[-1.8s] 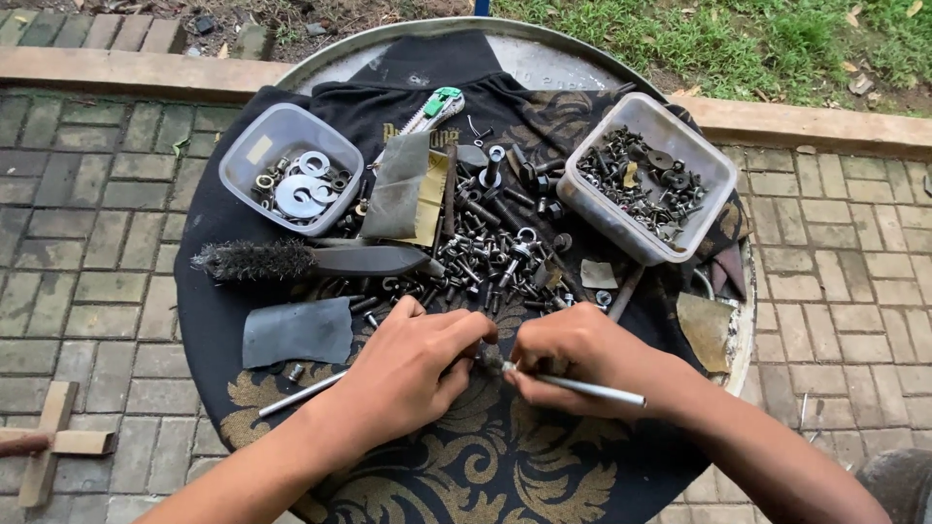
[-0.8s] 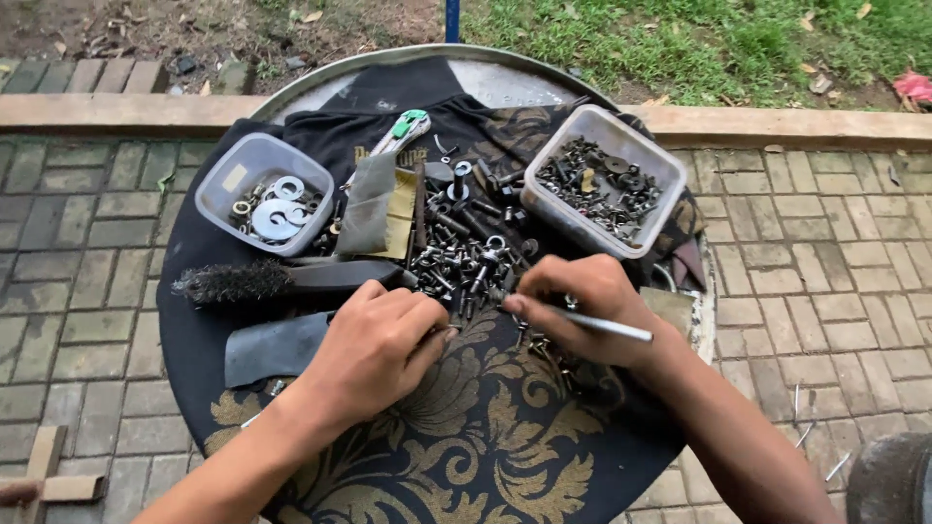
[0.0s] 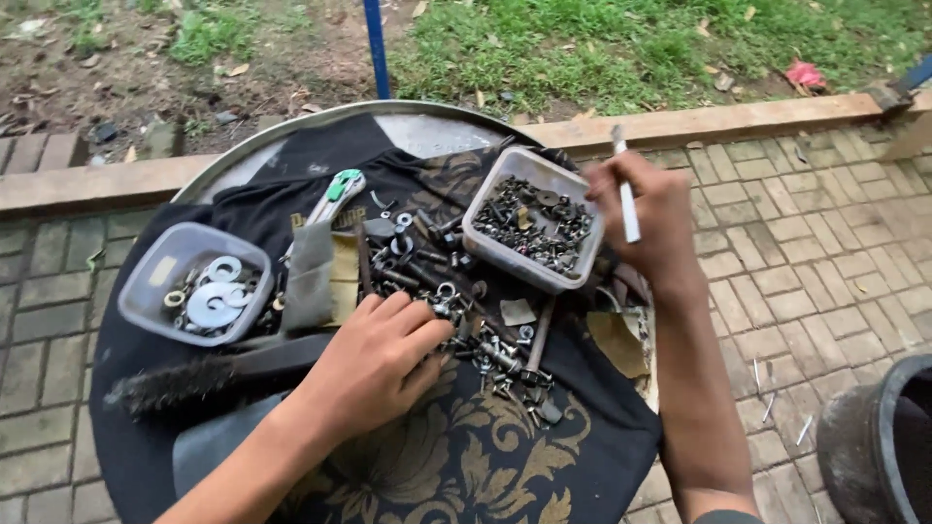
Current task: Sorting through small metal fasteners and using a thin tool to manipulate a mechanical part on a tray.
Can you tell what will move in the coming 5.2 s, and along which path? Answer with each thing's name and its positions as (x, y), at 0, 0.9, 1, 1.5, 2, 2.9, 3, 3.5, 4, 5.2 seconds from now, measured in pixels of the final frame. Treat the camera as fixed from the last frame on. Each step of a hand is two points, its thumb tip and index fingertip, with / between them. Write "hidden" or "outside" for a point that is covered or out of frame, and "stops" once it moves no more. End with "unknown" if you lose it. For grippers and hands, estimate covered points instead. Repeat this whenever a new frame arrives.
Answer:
thin silver-handled brush: (625, 186) (585, 220) (574, 225) (513, 304) (503, 284) (498, 303) (498, 304) (520, 276) (480, 290) (496, 267)
clear rectangular tub of screws: (536, 220) (532, 220) (528, 219) (490, 265) (475, 286) stops
left hand: (437, 362)/(447, 332) (431, 374)/(449, 343) (438, 376)/(452, 348) (434, 363)/(453, 320) (424, 340)/(434, 307) (407, 356)/(418, 309) (405, 355)/(417, 307) (404, 355)/(416, 308) (406, 356)/(415, 311) (412, 357)/(417, 318)
right hand: (589, 172)/(592, 180) (601, 233)/(581, 225) (601, 231)/(580, 236) (480, 323)/(509, 302) (488, 298)/(487, 301) (511, 344)/(488, 314) (508, 345)/(487, 312) (504, 304)/(488, 285) (477, 304)/(458, 291) (474, 281)/(471, 267)

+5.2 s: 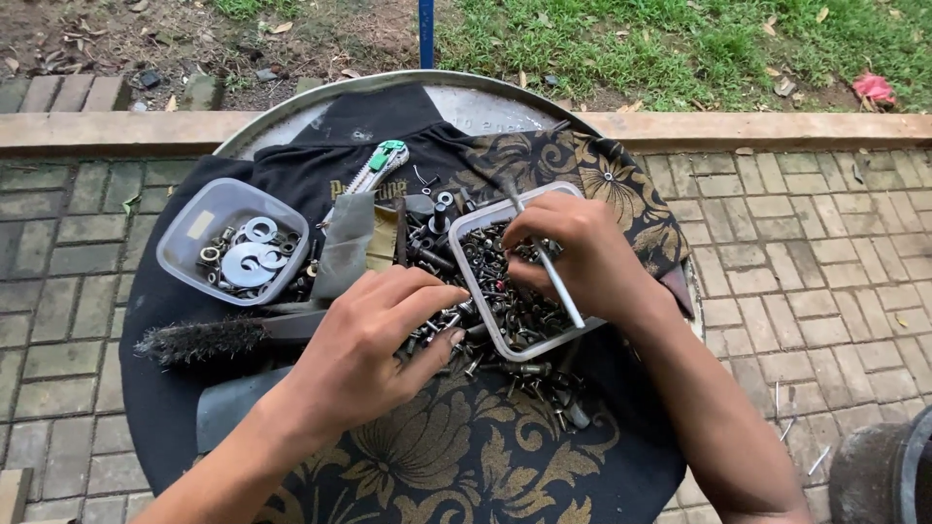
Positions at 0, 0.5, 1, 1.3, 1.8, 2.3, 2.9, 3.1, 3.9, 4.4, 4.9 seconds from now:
thin silver-handled brush: (542, 255) (527, 252) (546, 279) (537, 302) (544, 312) (541, 313) (541, 312) (544, 309) (603, 323) (585, 361) (594, 399)
small round-headed screw: hidden hidden (470, 297) (454, 319) (460, 327) (461, 332) (463, 339) (465, 344) (451, 351) (449, 340) (446, 331)
left hand: (451, 335)/(461, 297) (447, 337)/(457, 298) (455, 338)/(454, 295) (452, 345)/(448, 321) (445, 353)/(450, 321) (453, 357)/(455, 324) (456, 368)/(453, 324) (454, 361)/(455, 327) (441, 364)/(446, 342) (442, 357)/(446, 332) (439, 350)/(444, 324)
right hand: (516, 267)/(517, 252) (506, 258)/(504, 245) (482, 308)/(485, 290) (471, 340)/(476, 316) (482, 347)/(481, 323) (488, 348)/(481, 328) (487, 356)/(488, 335) (490, 350)/(493, 332) (569, 276)/(474, 287) (507, 353)/(541, 344) (506, 386)/(557, 385)

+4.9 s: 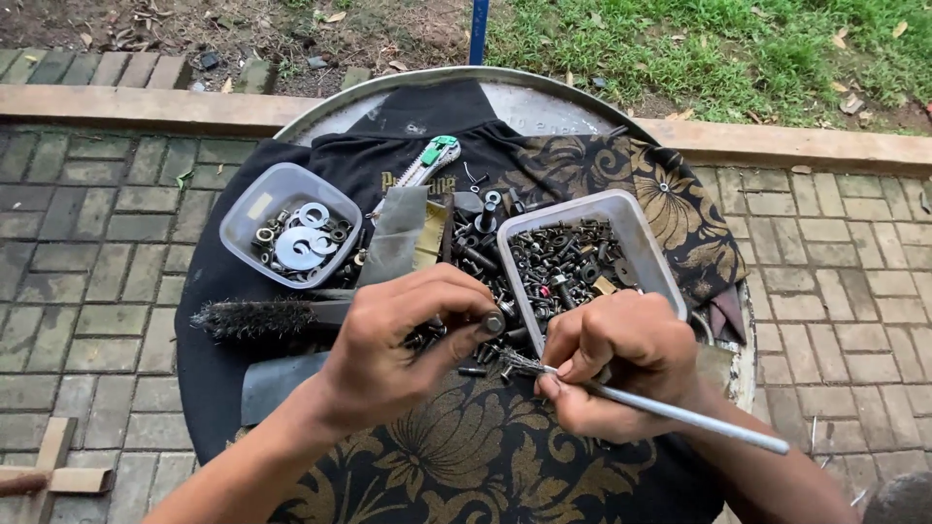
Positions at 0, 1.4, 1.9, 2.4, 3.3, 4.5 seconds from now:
thin silver-handled brush: (644, 403) (640, 392) (647, 373) (655, 393) (652, 380) (649, 389)
small round-headed screw: (494, 323) (497, 332) (499, 331) (506, 339) (512, 341) (504, 345)
left hand: (485, 341)/(493, 316) (489, 352)/(488, 326) (491, 345)/(491, 320) (488, 349)/(500, 327) (486, 354)/(500, 333) (491, 357)/(496, 339)
right hand: (550, 383)/(605, 386) (556, 368)/(598, 377) (562, 350)/(609, 354) (565, 376)/(622, 371) (566, 343)/(605, 349) (562, 375)/(617, 369)

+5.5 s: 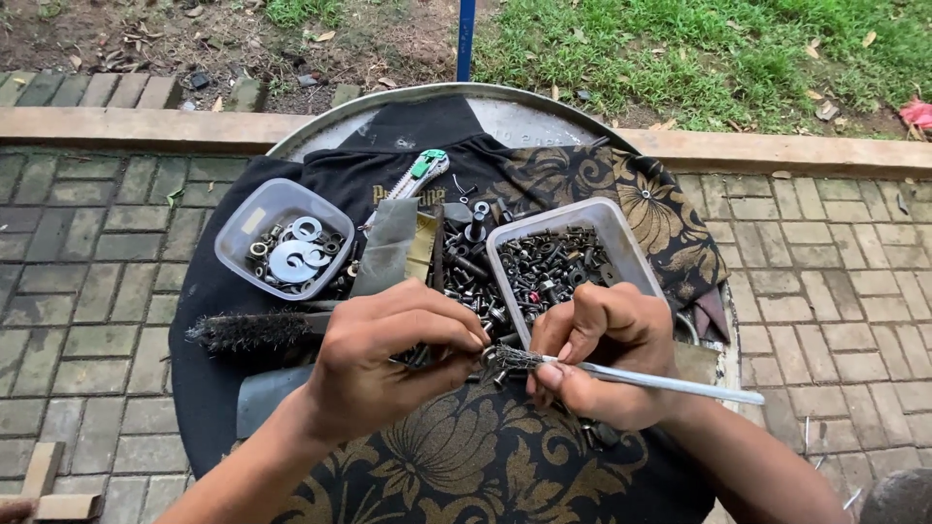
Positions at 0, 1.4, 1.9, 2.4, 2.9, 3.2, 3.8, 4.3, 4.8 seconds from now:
thin silver-handled brush: (629, 377) (626, 376) (629, 382) (626, 389) (618, 401) (607, 410) (600, 409) (596, 418) (600, 421)
left hand: (475, 366)/(473, 351) (475, 364)/(473, 353) (471, 359)/(488, 336) (476, 355)/(490, 343) (477, 358)/(481, 340) (475, 360)/(476, 340) (473, 360)/(476, 333) stops
right hand: (543, 372)/(592, 366) (538, 371)/(585, 368) (543, 369)/(598, 365) (545, 374)/(598, 370) (536, 383)/(583, 387) (526, 379)/(568, 390) (527, 363)/(570, 379) (524, 377)/(568, 391) (528, 377)/(572, 391)

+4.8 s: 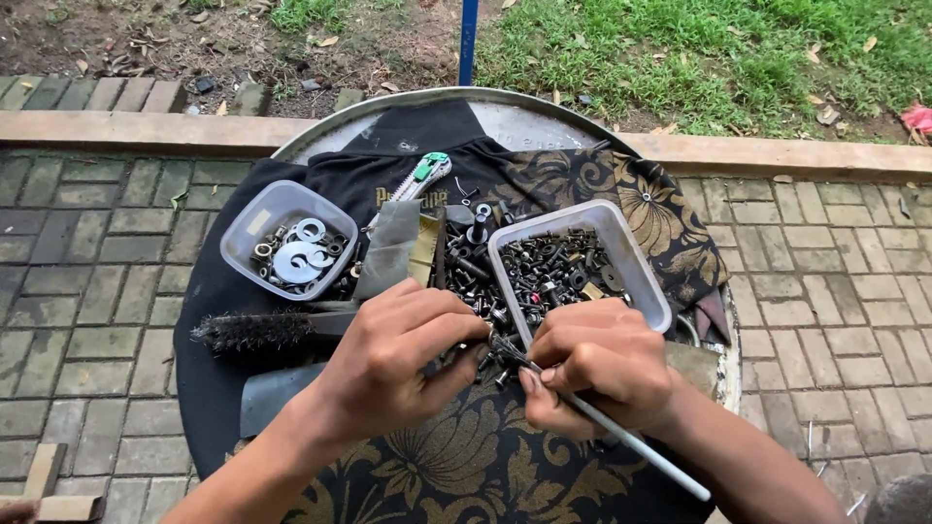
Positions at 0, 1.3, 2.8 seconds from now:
thin silver-handled brush: (600, 419) (614, 397) (619, 388)
right hand: (528, 376)/(572, 389) (541, 354)/(576, 369) (534, 371)/(584, 374)

